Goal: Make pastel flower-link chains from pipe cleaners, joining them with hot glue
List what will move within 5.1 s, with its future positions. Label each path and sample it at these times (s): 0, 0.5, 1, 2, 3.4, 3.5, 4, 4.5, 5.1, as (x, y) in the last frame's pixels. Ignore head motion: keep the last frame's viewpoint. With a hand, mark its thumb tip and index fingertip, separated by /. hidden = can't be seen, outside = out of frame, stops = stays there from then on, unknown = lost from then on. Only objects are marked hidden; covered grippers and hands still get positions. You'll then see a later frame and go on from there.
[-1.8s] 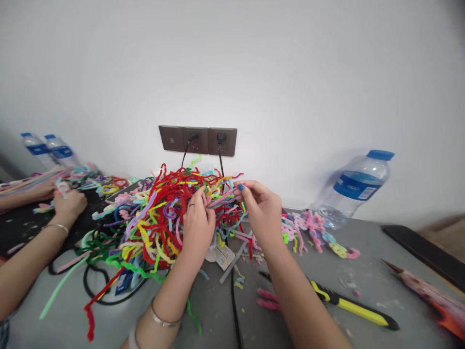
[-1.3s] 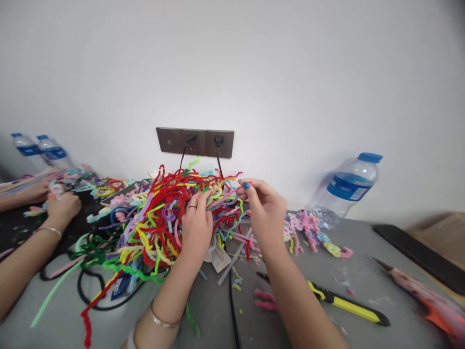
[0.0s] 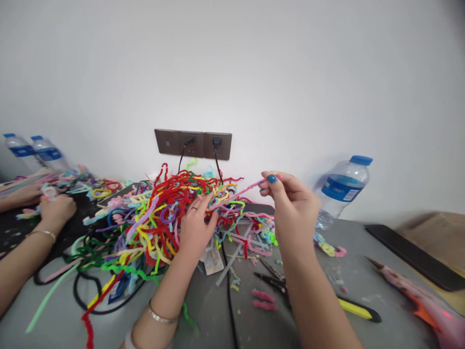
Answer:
long pink pipe cleaner: (238, 194) (227, 188) (235, 191) (232, 203) (186, 184) (178, 182) (175, 185) (176, 186) (176, 190)
black and yellow pliers: (285, 288) (285, 288) (285, 288) (285, 288) (285, 288) (285, 288) (309, 304) (333, 274) (242, 230)
left hand: (211, 210)/(212, 193) (208, 209)/(213, 196) (210, 210)/(215, 193) (213, 215)/(213, 196) (195, 196)/(201, 194) (193, 194)/(197, 192) (190, 193)/(192, 189) (189, 193)/(189, 190) (184, 190)/(186, 191)
right hand: (268, 176)/(260, 176) (221, 194)/(219, 212) (234, 186)/(236, 206) (240, 185)/(245, 203) (247, 214)/(235, 195) (271, 226)/(260, 207) (337, 338)/(310, 286) (354, 300)/(338, 272) (247, 245)/(244, 223)

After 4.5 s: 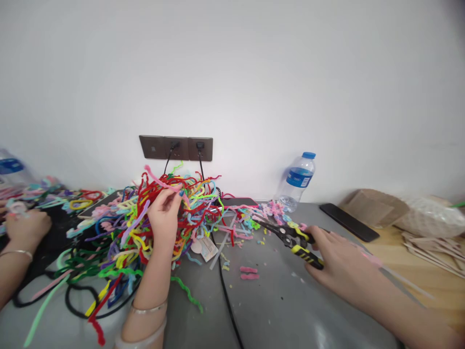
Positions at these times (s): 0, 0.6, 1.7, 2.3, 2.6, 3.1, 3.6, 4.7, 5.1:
long pink pipe cleaner: (168, 188) (168, 191) (165, 192) (212, 202) (236, 212) (243, 221) (237, 224) (235, 217) (237, 226)
black and yellow pliers: (296, 241) (228, 220) (219, 222) (267, 228) (274, 239) (280, 243) (275, 250) (276, 244) (272, 250)
left hand: (180, 193)/(180, 191) (176, 191)/(177, 192) (172, 191)/(174, 188) (214, 204)/(216, 208) (233, 221)/(239, 225) (238, 226)/(246, 225) (229, 232)/(235, 237) (234, 221)/(238, 221) (239, 232)/(236, 235)
right hand: (311, 258)/(301, 240) (233, 232)/(229, 215) (224, 233)/(221, 216) (267, 241)/(264, 224) (279, 256)/(267, 232) (283, 258)/(270, 236) (282, 266)/(269, 250) (284, 262)/(270, 231) (282, 261)/(267, 231)

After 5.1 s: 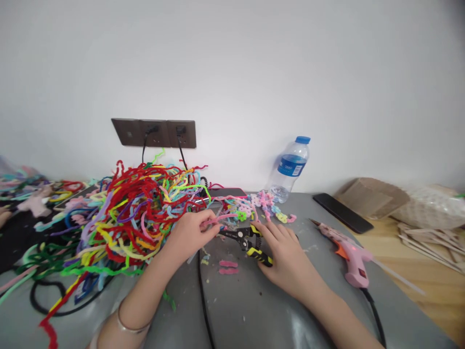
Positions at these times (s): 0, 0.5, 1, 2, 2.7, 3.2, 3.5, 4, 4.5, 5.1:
long pink pipe cleaner: (217, 219) (216, 223) (203, 202) (250, 232) (231, 225) (232, 235) (232, 234) (233, 227) (237, 224) (238, 237)
black and yellow pliers: (254, 242) (252, 243) (260, 244) (265, 258) stops
left hand: (217, 225)/(215, 229) (218, 225)/(212, 236) (205, 211)/(206, 204) (232, 236)/(240, 235) (224, 222)/(227, 240) (231, 236)/(230, 247) (236, 234)/(230, 242) (230, 225)/(227, 228) (238, 224)/(240, 232) (246, 235)/(246, 247)
right hand: (264, 255)/(251, 223) (262, 253)/(249, 224) (271, 261)/(255, 230) (266, 228)/(265, 232) (239, 228)/(238, 233) (237, 230)/(237, 233) (239, 230)/(236, 233) (240, 233)/(240, 237) (242, 225)/(241, 230) (241, 228)/(241, 232)

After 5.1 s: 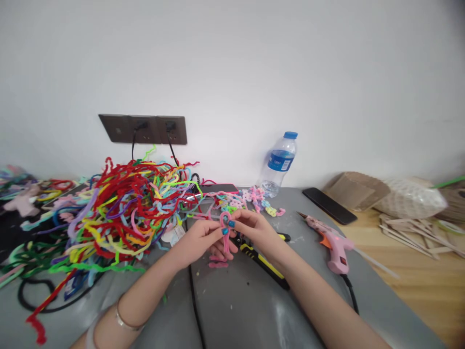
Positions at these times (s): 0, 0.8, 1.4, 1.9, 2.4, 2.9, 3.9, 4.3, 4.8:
long pink pipe cleaner: (226, 231) (229, 241) (230, 240) (234, 230) (232, 222) (230, 216) stops
left hand: (233, 228)/(234, 240) (234, 251)/(239, 257) (234, 250)/(242, 249) (236, 243)/(233, 254) (227, 229)/(233, 226) (217, 221)/(224, 216) (211, 218)/(217, 219) stops
right hand: (228, 222)/(229, 226) (232, 225)/(230, 227) (233, 221)/(231, 218) (237, 215)/(234, 212) (239, 211)/(237, 209) (242, 207)/(243, 208) (241, 210)/(238, 207) (243, 208)/(239, 206) (244, 207)/(242, 206)

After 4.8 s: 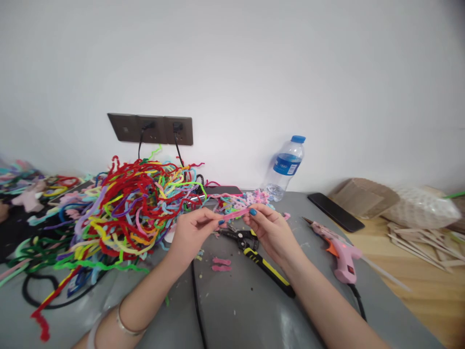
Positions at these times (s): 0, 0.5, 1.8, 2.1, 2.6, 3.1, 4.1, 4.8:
long pink pipe cleaner: (235, 215) (234, 214) (239, 284) (236, 286) (231, 289) stops
left hand: (218, 221)/(222, 221) (219, 221)/(224, 222) (211, 257)/(216, 261) (211, 260)/(214, 263) (210, 261)/(213, 261) (209, 262)/(215, 264) (212, 267)/(219, 273) (218, 255)/(217, 259)
right hand: (250, 210)/(248, 209) (244, 215)/(242, 209) (236, 279)/(242, 285) (238, 280)/(240, 287) (234, 285)/(239, 293) stops

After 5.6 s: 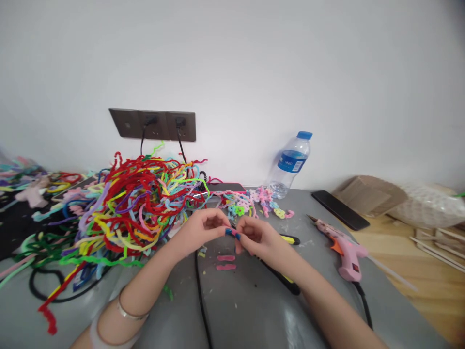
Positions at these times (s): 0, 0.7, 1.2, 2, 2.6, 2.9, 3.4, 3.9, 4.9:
long pink pipe cleaner: (235, 236) (230, 210) (232, 213) (230, 218) (235, 216) (234, 220) (234, 222) (234, 218) (232, 223)
left hand: (230, 229)/(228, 229) (216, 206)/(213, 209) (219, 210)/(216, 210) (220, 218)/(224, 219) (225, 223)/(225, 224) (226, 224)/(226, 227) (224, 224)/(234, 225) (223, 222)/(232, 220) (220, 223)/(225, 224)
right hand: (232, 237)/(238, 239) (249, 217)/(242, 217) (245, 217)/(242, 212) (245, 221)/(235, 221) (245, 215)/(246, 213) (245, 214)/(245, 213) (244, 213)/(244, 217) (241, 216)/(241, 212) (238, 221)/(240, 223)

